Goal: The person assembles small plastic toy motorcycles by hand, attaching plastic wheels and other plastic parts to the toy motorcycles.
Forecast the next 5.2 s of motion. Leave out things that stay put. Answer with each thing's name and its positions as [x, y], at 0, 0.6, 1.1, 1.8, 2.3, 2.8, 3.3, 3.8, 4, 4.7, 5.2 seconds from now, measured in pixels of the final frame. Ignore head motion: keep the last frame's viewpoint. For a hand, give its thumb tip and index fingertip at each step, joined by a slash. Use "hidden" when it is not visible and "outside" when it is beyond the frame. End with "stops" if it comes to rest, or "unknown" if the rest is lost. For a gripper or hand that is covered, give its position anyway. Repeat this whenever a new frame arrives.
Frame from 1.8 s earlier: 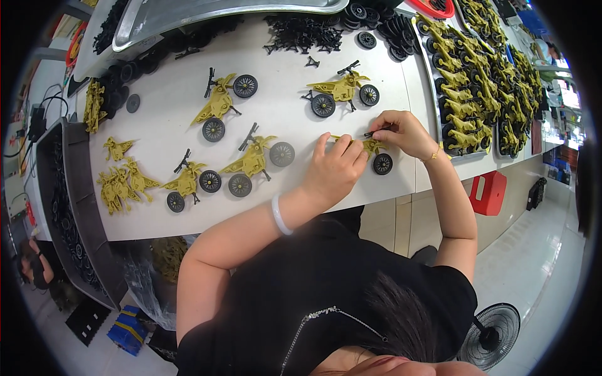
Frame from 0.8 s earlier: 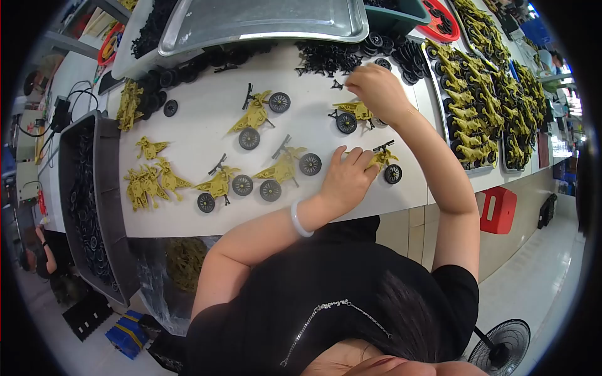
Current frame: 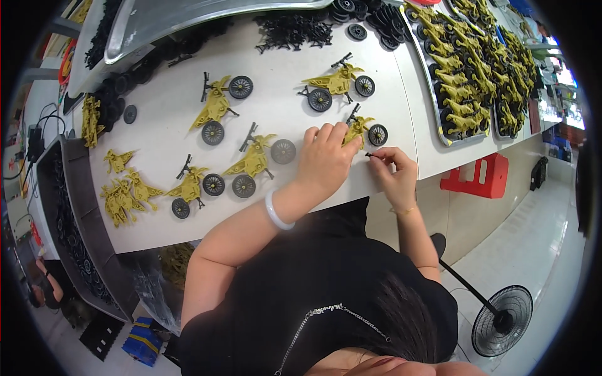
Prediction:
yellow toy motorcycle: [253, 161] [253, 161] [253, 161] [253, 161] [253, 161] [254, 159] [283, 130] stops
yellow toy motorcycle: [189, 188] [189, 188] [189, 188] [189, 188] [189, 188] [189, 188] [189, 188] [183, 181] [201, 177] [215, 177] [216, 178]
yellow motorcycle body half: [142, 190] [142, 190] [142, 190] [142, 190] [142, 190] [142, 190] [133, 184] [147, 226] [152, 216] [163, 204] [214, 176]
small black kickstand: [304, 91] [304, 91] [304, 91] [287, 88] hidden hidden hidden hidden hidden hidden hidden
left hand: [350, 152]/[357, 141] [351, 152]/[357, 144] [350, 151]/[357, 141] [271, 108]/[284, 93] [173, 151]/[168, 139] [164, 186]/[154, 194] [145, 187]/[135, 191] [138, 231]/[134, 208] [143, 218]/[141, 199] [175, 213]/[154, 201] [221, 196]/[209, 180]
right hand: [370, 161]/[371, 154] [366, 156]/[372, 159] [362, 152]/[369, 152] [397, 126]/[396, 129] [404, 125]/[401, 125] [273, 188]/[262, 178] [277, 176]/[256, 146] [224, 215]/[194, 203] [239, 212]/[217, 199] [240, 190]/[243, 188] [239, 190]/[245, 191]

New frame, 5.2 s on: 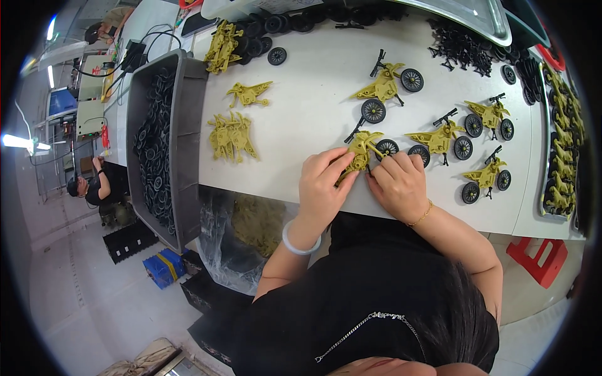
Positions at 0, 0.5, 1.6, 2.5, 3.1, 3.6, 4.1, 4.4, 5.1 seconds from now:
yellow toy motorcycle: [358, 155] [363, 154] [355, 176] [372, 174] [373, 177] [397, 177] [430, 185] [555, 174] hidden
yellow motorcycle body half: [358, 152] [363, 150] [357, 175] [375, 171] [377, 176] [398, 181] [435, 190] [558, 178] hidden
left hand: [352, 174]/[350, 154] [356, 172]/[356, 156] [354, 187]/[351, 156] [373, 177]/[377, 164] [375, 182]/[378, 169] [386, 189]/[379, 161] [384, 189]/[391, 172] [384, 185]/[394, 166] [376, 172]/[380, 165]
right hand: [373, 176]/[380, 179] [376, 177]/[383, 182] [383, 193]/[383, 185] [401, 192]/[399, 178] [395, 202]/[393, 190] [411, 184]/[413, 162] [439, 195]/[442, 173] [565, 188]/[562, 177] unknown

